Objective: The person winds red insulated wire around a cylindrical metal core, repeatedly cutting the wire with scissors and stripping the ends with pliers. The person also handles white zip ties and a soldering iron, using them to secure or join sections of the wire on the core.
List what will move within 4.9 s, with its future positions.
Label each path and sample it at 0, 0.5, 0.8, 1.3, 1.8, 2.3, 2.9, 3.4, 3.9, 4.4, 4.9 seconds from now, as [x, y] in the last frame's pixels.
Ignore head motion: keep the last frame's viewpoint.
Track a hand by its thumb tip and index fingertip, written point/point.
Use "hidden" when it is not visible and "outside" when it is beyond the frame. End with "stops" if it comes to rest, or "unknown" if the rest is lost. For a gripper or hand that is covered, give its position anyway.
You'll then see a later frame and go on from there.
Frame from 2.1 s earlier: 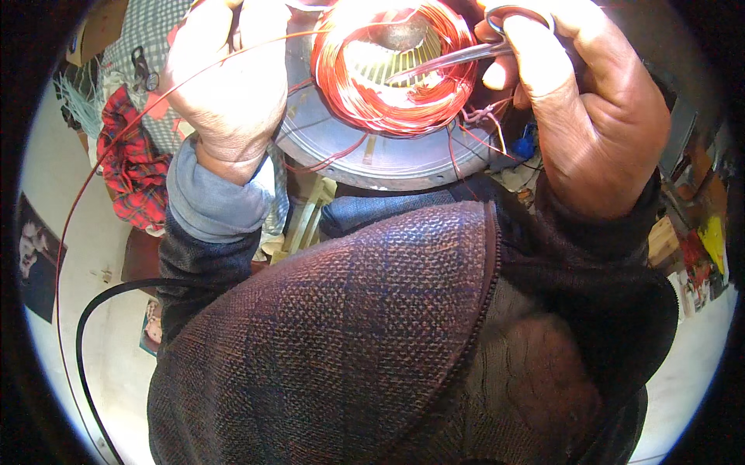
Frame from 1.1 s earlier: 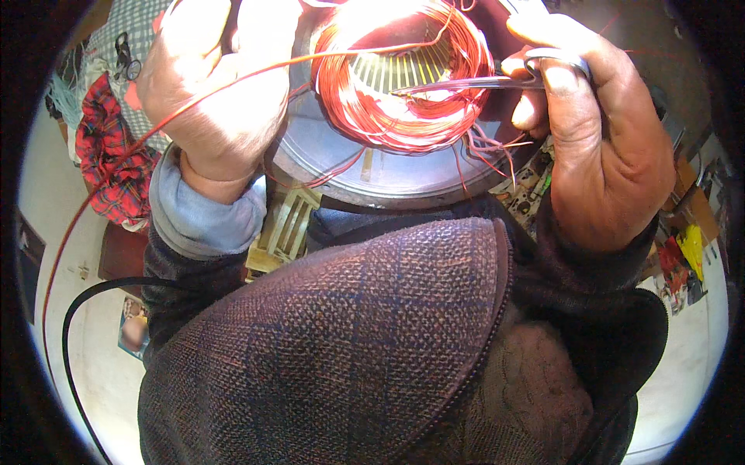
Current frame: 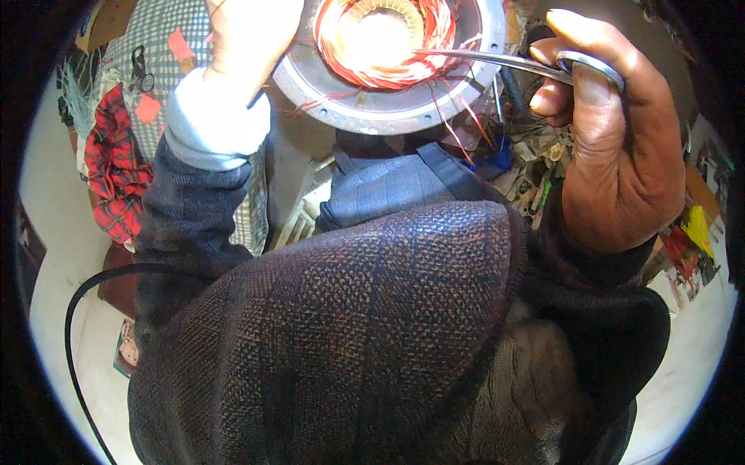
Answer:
steel scissors: [530, 66] [616, 156] [582, 160] [552, 143] [514, 43] [458, 18] [479, 32] [471, 40] [471, 36] [469, 29] [468, 29]
red copper lead wire: [314, 105] [335, 96] [347, 92] [346, 102] [337, 101] [339, 98] [338, 96] [332, 90] stops
left hand: outside [347, 102]/[338, 62] [337, 103]/[332, 83] [318, 111]/[333, 94] [307, 121]/[317, 95] [302, 127]/[326, 88] [301, 122]/[326, 83] [298, 103]/[317, 79] [301, 96]/[322, 71] [298, 97]/[319, 73] [298, 94]/[315, 74]
right hand: [590, 68]/[564, 17] [695, 206]/[694, 160] [662, 194]/[653, 152] [656, 187]/[633, 157] [600, 102]/[588, 60] [510, 38]/[485, 34] [517, 44]/[493, 27] [507, 52]/[487, 27] [499, 42]/[493, 19] [504, 39]/[503, 8] [488, 34]/[487, 5]

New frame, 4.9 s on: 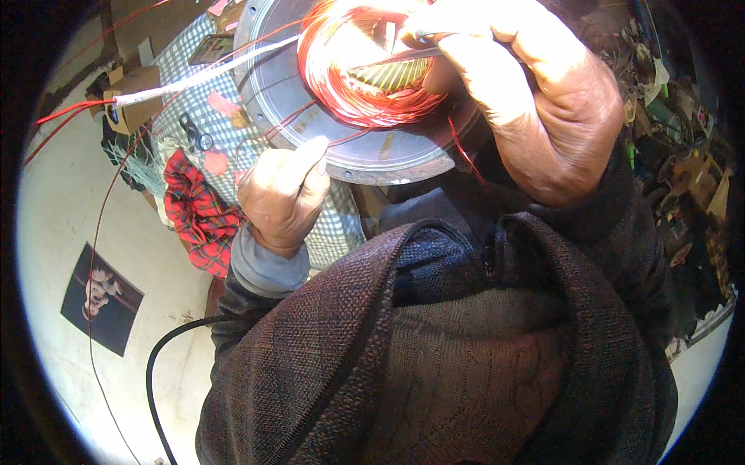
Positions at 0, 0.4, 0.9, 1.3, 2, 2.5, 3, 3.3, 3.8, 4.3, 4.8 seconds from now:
steel scissors: [413, 53] [410, 53] [409, 52] [423, 61] [434, 126] [661, 138] [567, 124] [586, 133] [526, 131] [446, 136] [370, 90]
red copper lead wire: [343, 141] [341, 140] [342, 136] [343, 135] [339, 134] [283, 177] [235, 240] [241, 261] [262, 243] [266, 234] [294, 193]
left hand: [316, 157]/[320, 137] [317, 156]/[321, 136] [313, 152]/[319, 134] [313, 150]/[317, 131] [319, 145]/[321, 132] [252, 216]/[246, 207] [224, 291]/[218, 284] [237, 312]/[232, 306] [251, 284]/[247, 277] [254, 277]/[250, 271] [271, 280]/[267, 270]
right hand: [443, 44]/[418, 7] [456, 37]/[427, 2] [449, 35]/outside [464, 47]/[439, 4] [516, 84]/[487, 9] [700, 189]/[691, 171] [598, 117]/[592, 106] [616, 126]/[612, 114] [578, 156]/[575, 153] [477, 134]/[474, 129] [382, 92]/[384, 74]

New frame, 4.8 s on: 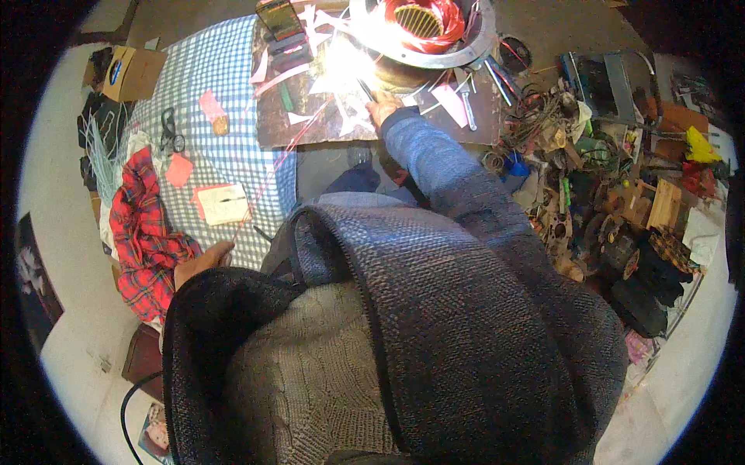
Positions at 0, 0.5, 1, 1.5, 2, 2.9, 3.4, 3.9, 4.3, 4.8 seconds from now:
steel scissors: [368, 93] [380, 94] [394, 96] [409, 98] stops
red copper lead wire: [285, 157] [303, 146] [436, 151] [531, 79] [572, 98] [387, 33] [168, 144] [208, 149] [282, 136] [280, 126]
left hand: [227, 260]/[226, 245] [238, 269]/[236, 254] [427, 53]/[452, 41] [443, 48]/[452, 39] [441, 32]/[447, 33] unknown
right hand: [371, 104]/[373, 93] [395, 56]/[353, 67] [425, 40]/[422, 68] [594, 187]/[591, 131] unknown

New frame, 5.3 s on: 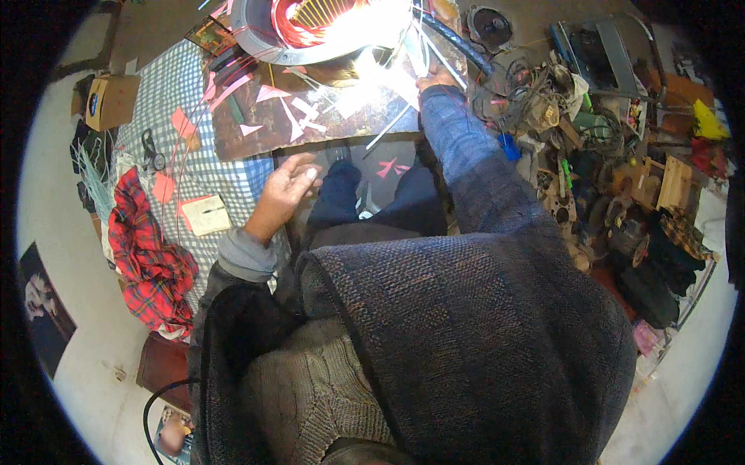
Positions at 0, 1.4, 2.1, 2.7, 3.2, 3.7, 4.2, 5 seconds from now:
steel scissors: hidden [352, 100] [348, 144] [330, 144] [323, 157] [329, 143] [347, 99] [318, 130]
white insulating sleeve: [388, 128] [288, 153] [248, 169] [252, 170] [270, 130] [286, 117] [238, 162] [287, 187]
left hand: [311, 174]/[314, 160] [303, 153]/[306, 157] [273, 148]/[281, 155] [273, 139]/[288, 148] [297, 121]/[304, 127] [309, 118]/[313, 122] [231, 116]/[243, 112] [266, 154]/[272, 143]
right hand: [422, 77]/[428, 69] [356, 113]/[359, 103] [374, 162]/[382, 167] [354, 159]/[362, 155] [346, 180]/[359, 173] [338, 164]/[359, 161] [370, 110]/[373, 101] [325, 183]/[327, 176]

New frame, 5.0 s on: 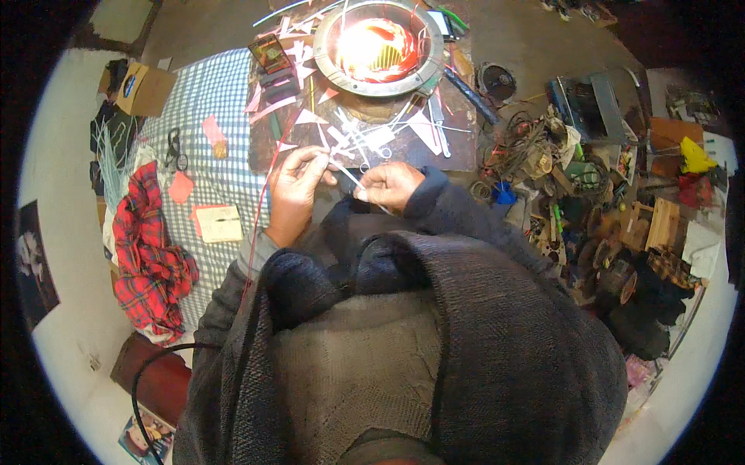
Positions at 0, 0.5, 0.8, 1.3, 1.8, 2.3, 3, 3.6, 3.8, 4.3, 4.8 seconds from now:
white insulating sleeve: [353, 179] [508, 176] [643, 183] hidden hidden hidden hidden hidden hidden hidden hidden
red copper lead wire: [274, 163] [252, 122] outside hidden hidden hidden hidden hidden hidden hidden [701, 100]
left hand: [323, 159]/[328, 152] [334, 54]/[353, 49] outside [596, 34]/[603, 18] [679, 118]/[683, 93] [646, 81]/[659, 57] [658, 95]/[656, 71] [658, 115]/[660, 106] [653, 97]/[655, 92] [652, 84]/[654, 67] [649, 92]/[623, 76]
right hand: [362, 194]/[362, 191] [490, 206]/[482, 197] [589, 208]/[603, 165] unknown

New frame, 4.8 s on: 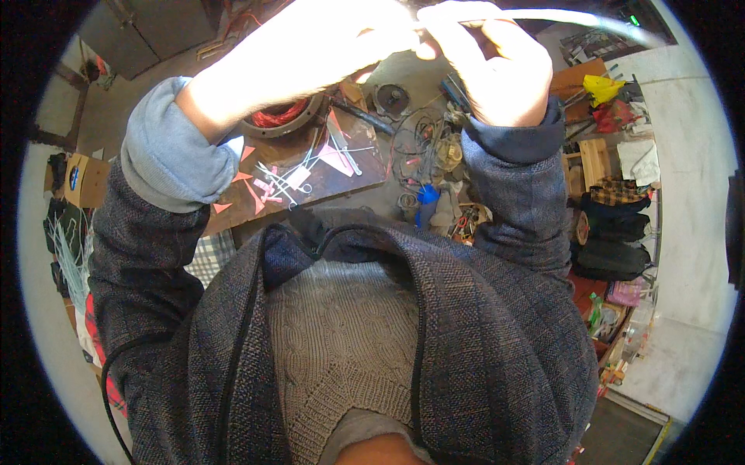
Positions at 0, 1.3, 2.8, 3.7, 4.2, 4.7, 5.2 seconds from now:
white insulating sleeve: [547, 15] [555, 20] outside [390, 43] [322, 81] hidden hidden
red copper lead wire: [413, 19] [403, 14] [370, 34] [461, 34] [354, 52] [290, 80] [297, 82]
left hand: [407, 41]/[406, 42] [404, 37]/[416, 35] [337, 64]/[343, 40] [315, 95]/[323, 79] [296, 117]/[299, 100] [278, 99]/[282, 89] [272, 92]/[277, 92]
right hand: [444, 23]/[433, 19] [434, 20]/[422, 12] [417, 17]/[411, 14] [331, 70]/[334, 64] [293, 106]/[296, 102] [290, 28]/[283, 32] [273, 9]/[282, 34]

